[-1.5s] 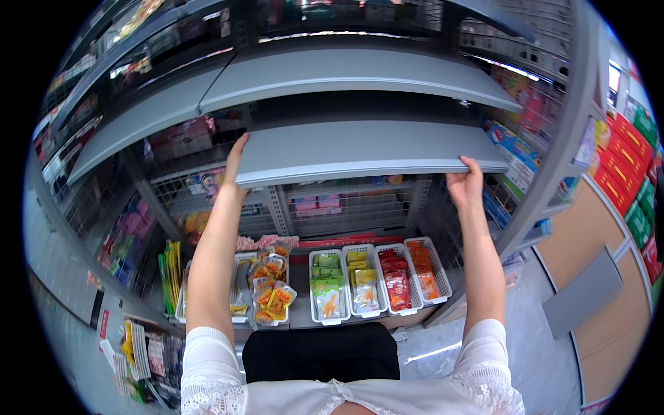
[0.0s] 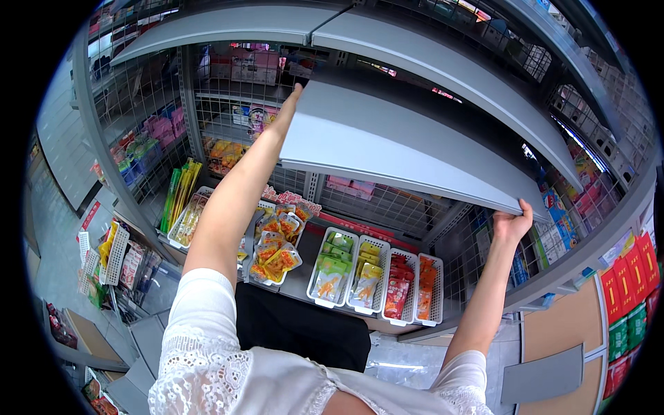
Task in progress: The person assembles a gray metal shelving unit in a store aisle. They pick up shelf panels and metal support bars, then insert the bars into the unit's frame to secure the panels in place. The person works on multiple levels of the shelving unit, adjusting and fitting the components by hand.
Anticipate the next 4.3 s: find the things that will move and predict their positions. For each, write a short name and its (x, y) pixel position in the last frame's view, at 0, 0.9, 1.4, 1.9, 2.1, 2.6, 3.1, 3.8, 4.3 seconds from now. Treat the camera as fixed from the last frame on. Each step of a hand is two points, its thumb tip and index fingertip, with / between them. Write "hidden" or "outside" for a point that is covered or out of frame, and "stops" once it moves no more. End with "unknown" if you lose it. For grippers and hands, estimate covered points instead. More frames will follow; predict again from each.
gray metal shelf panel: (410, 145) (423, 138) (420, 140) (430, 161) (441, 158) (444, 154) (448, 157) (453, 162) (445, 160)
left hand: (307, 84)/(331, 91) (328, 79)/(333, 94) (326, 81)/(334, 94) (320, 90)/(324, 105) (323, 87)/(324, 101) (317, 83)/(313, 93) (321, 83)/(315, 91) (333, 87)/(325, 91) (325, 86)/(320, 96)
right hand: (521, 201)/(520, 190) (524, 190)/(524, 180) (518, 193)/(518, 182) (530, 196)/(517, 183) (532, 205)/(519, 189) (534, 206)/(529, 202) (528, 210)/(527, 207) (533, 214)/(528, 210) (541, 232)/(530, 218)

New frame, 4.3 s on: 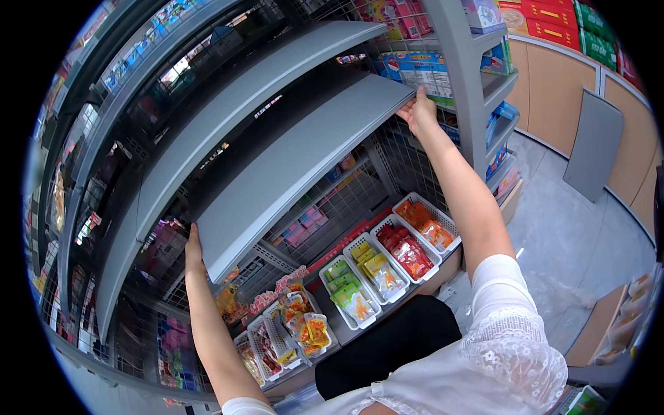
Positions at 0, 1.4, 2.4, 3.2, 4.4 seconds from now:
gray metal shelf panel: (293, 161) (292, 156) (292, 149) (297, 157) (252, 191)
left hand: (194, 222)/(203, 225) (190, 223)/(197, 229) (190, 222)/(193, 227) (188, 220)/(199, 220) (195, 220)/(213, 211)
right hand: (424, 87)/(405, 92) (418, 92)/(398, 88) (399, 89)/(399, 95) (402, 94)/(402, 97) (272, 192)/(275, 190)

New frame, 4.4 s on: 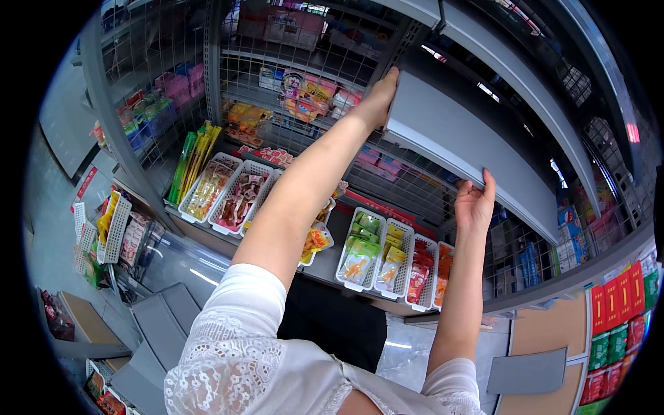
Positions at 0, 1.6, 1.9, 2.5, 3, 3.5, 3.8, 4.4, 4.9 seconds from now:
gray metal shelf panel: (472, 140) (468, 137) (477, 144) (467, 130) (454, 123) (455, 120) (453, 121) (462, 135) (460, 149)
left hand: (394, 65)/(404, 82) (409, 76)/(390, 71) (405, 77)/(398, 83) (415, 48)/(418, 54) (423, 63)/(423, 71) (413, 57)/(416, 64) (412, 61)/(418, 71) (418, 70)/(425, 83) (396, 61)/(401, 74)
right hand: (488, 170)/(484, 168) (485, 170)/(479, 167) (453, 164)/(442, 176) (486, 141)/(487, 139) (466, 78)/(470, 74) (436, 51)/(447, 50) (429, 36)/(436, 42) (445, 52)/(448, 49) (527, 140)/(536, 139)

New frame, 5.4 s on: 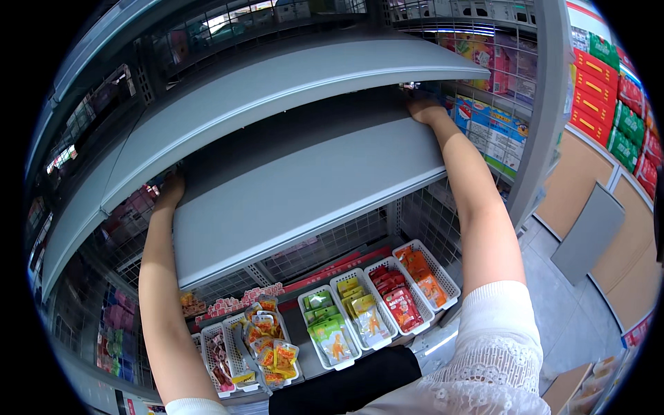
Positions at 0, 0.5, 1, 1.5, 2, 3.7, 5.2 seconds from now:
gray metal shelf panel: (306, 176) (310, 183) (302, 184) (308, 186) (297, 183) (259, 208) (259, 208)
left hand: (182, 172)/(178, 166) (179, 181)/(179, 178) (179, 181)/(178, 180) (191, 172)/(188, 168) (214, 164)/(198, 152) outside (246, 361)/(247, 352)
right hand: (407, 96)/(409, 94) (415, 102)/(410, 96) (409, 91)/(407, 88) (411, 87)/(407, 75) (367, 103)/(375, 83) (300, 194)/(287, 168) (287, 220)/(274, 193)

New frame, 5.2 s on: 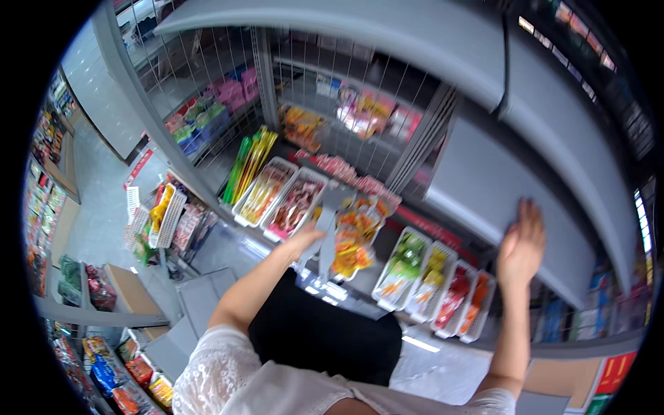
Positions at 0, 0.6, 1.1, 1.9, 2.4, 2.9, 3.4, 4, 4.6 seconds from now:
gray metal support bracket: (316, 237) (311, 302) (206, 303) (230, 225) (335, 154) (405, 121) (403, 103) (394, 99) (396, 71)
gray metal support bracket: (329, 230) (338, 288) (319, 267) (333, 242) (434, 154) (520, 199) (523, 215) (523, 212) (522, 229)
left hand: (327, 235)/(329, 225) (334, 316)/(332, 302) (299, 347)/(297, 303) (293, 300)/(276, 259) (385, 214)/(386, 206) (423, 141)/(436, 140) (428, 118)/(445, 119) (417, 112)/(434, 113) (417, 72)/(432, 67)
right hand: (517, 226)/(527, 201) (465, 258)/(475, 221) (299, 300)/(294, 318) (320, 277)/(317, 277) (416, 208)/(419, 205) (520, 214)/(511, 224) (519, 219)/(512, 226) (520, 218)/(511, 227) (533, 233)/(525, 230)

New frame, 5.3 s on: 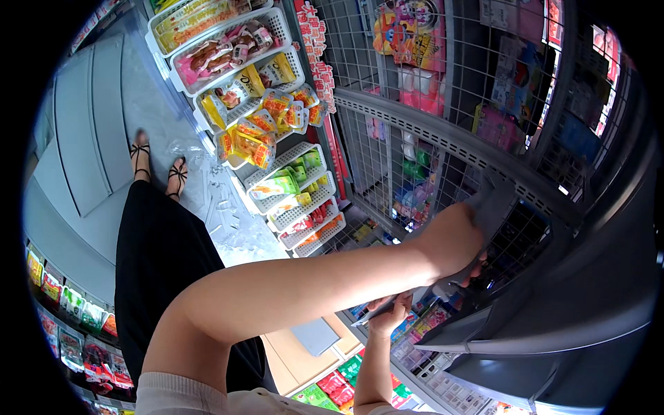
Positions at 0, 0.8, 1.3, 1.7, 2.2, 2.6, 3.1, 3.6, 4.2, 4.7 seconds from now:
gray metal support bracket: (490, 216) (514, 224) (456, 211) (450, 205) (411, 162) stops
gray metal support bracket: (389, 304) (448, 256) (416, 284) (428, 296) (187, 66) outside hidden hidden hidden hidden
left hand: (480, 229)/(485, 234) (517, 254)/(519, 249) (459, 206)/(459, 202) (419, 214)/(421, 195) (111, 207)/(126, 131) (101, 125)/(119, 54) (137, 246)/(126, 221) (138, 244)/(130, 227) stops
right hand: (407, 294)/(398, 287) (399, 298)/(394, 283) (409, 294)/(397, 288) (412, 306)/(406, 300) (194, 87)/(190, 102) unknown

